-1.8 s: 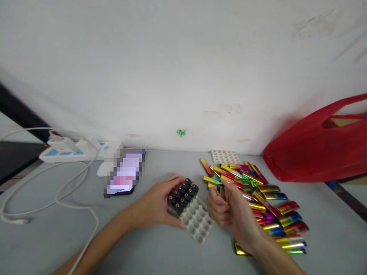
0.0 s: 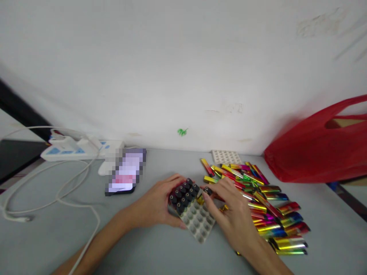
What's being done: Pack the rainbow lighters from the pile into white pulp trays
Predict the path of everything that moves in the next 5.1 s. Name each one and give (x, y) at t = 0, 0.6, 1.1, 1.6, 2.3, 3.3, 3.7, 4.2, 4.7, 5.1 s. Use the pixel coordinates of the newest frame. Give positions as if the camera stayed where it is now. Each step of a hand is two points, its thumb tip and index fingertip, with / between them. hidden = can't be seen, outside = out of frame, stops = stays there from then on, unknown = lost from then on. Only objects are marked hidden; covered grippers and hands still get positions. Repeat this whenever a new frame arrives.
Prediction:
gold rainbow lighter: hidden hidden hidden hidden (241, 172) (232, 178) (220, 187) (218, 191) (221, 190) (221, 187)
right hand: (204, 195)/(201, 194) (221, 192)/(215, 185) (212, 189)/(212, 179) (232, 177)/(231, 171) (236, 171)/(236, 172) (227, 161)/(220, 166) (220, 168)/(205, 180) (216, 172)/(221, 202) (219, 175)/(223, 202) (225, 172)/(223, 201)

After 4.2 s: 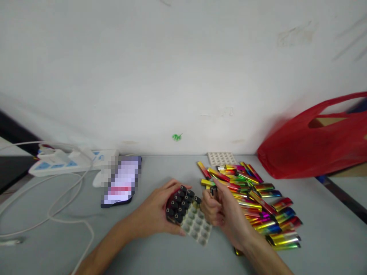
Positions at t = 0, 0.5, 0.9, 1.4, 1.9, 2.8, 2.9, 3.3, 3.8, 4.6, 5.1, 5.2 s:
gold rainbow lighter: (214, 195) (217, 193) (217, 191) (219, 191) (218, 192) (210, 195) (208, 197) (200, 202) (197, 204) stops
right hand: (211, 177)/(218, 205) (214, 179)/(220, 205) (220, 177)/(221, 204) (222, 176)/(222, 204) (215, 182)/(222, 205) (210, 183)/(203, 186) (208, 185)/(202, 188) (200, 200)/(196, 199) (196, 206)/(192, 202) (199, 208)/(192, 206) (212, 188)/(207, 188) (221, 180)/(217, 178)

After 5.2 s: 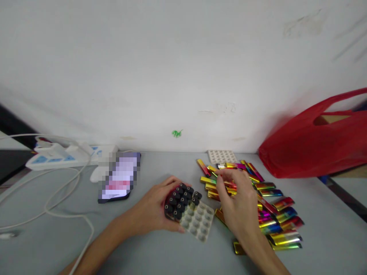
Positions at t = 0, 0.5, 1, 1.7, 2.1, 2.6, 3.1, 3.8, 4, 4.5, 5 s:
gold rainbow lighter: hidden hidden (243, 176) (235, 172) (230, 166) (232, 166) (235, 167) (223, 182) (226, 180) (224, 190) (225, 185)
gold rainbow lighter: hidden hidden hidden hidden hidden (218, 164) (219, 164) (213, 196) stops
right hand: (221, 178)/(217, 175) (244, 176)/(247, 173) (241, 175)/(241, 174) (233, 169)/(231, 167) (228, 165)/(224, 166) (222, 167)/(220, 168) (219, 158)/(221, 159) (210, 183)/(211, 179) (212, 178)/(213, 175) (211, 189)/(222, 192) (213, 186)/(219, 185)

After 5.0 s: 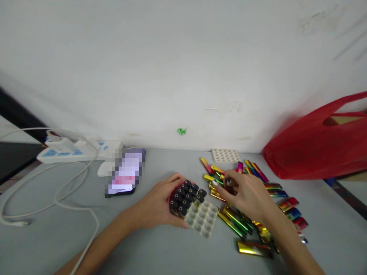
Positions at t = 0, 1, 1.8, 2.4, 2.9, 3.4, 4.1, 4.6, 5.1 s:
gold rainbow lighter: (229, 183) (228, 183) (222, 183) (224, 187) (221, 186) (221, 188) (218, 185) (203, 198) (199, 205)
left hand: (195, 233)/(198, 189) (194, 233)/(197, 190) (193, 232)/(197, 182) (193, 230)/(197, 182) (192, 229)/(196, 182) (192, 230)/(197, 184) (193, 230)/(197, 184) (192, 230)/(194, 187) (193, 230)/(195, 186)
right hand: (216, 185)/(223, 184) (224, 166)/(220, 185) (222, 168)/(219, 192) (220, 174)/(228, 198) (220, 172)/(224, 198) (218, 176)/(225, 199) (216, 174)/(211, 183) (204, 202)/(202, 196) (199, 210)/(197, 204)

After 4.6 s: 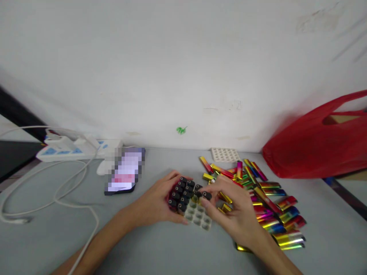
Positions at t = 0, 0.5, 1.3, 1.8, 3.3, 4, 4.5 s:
gold rainbow lighter: (202, 196) (197, 203) (198, 204) (194, 202) stops
right hand: (203, 200)/(201, 195) (198, 208)/(195, 202) (198, 209)/(197, 206) (215, 182)/(213, 176) (216, 173)/(210, 179) (218, 175)/(227, 197) (217, 173)/(223, 199)

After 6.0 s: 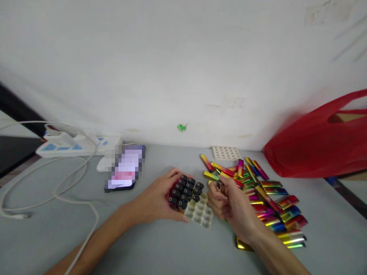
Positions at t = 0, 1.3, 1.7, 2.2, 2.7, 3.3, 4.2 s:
gold rainbow lighter: (220, 187) (197, 210) (194, 201) (193, 206) stops
gold rainbow lighter: hidden hidden hidden hidden (247, 194) (242, 191) (223, 183)
right hand: (216, 176)/(223, 200) (194, 213)/(190, 208) (196, 207)/(194, 197) (225, 173)/(223, 175) (257, 192)/(251, 191) (248, 189)/(247, 187) (215, 165)/(208, 164)

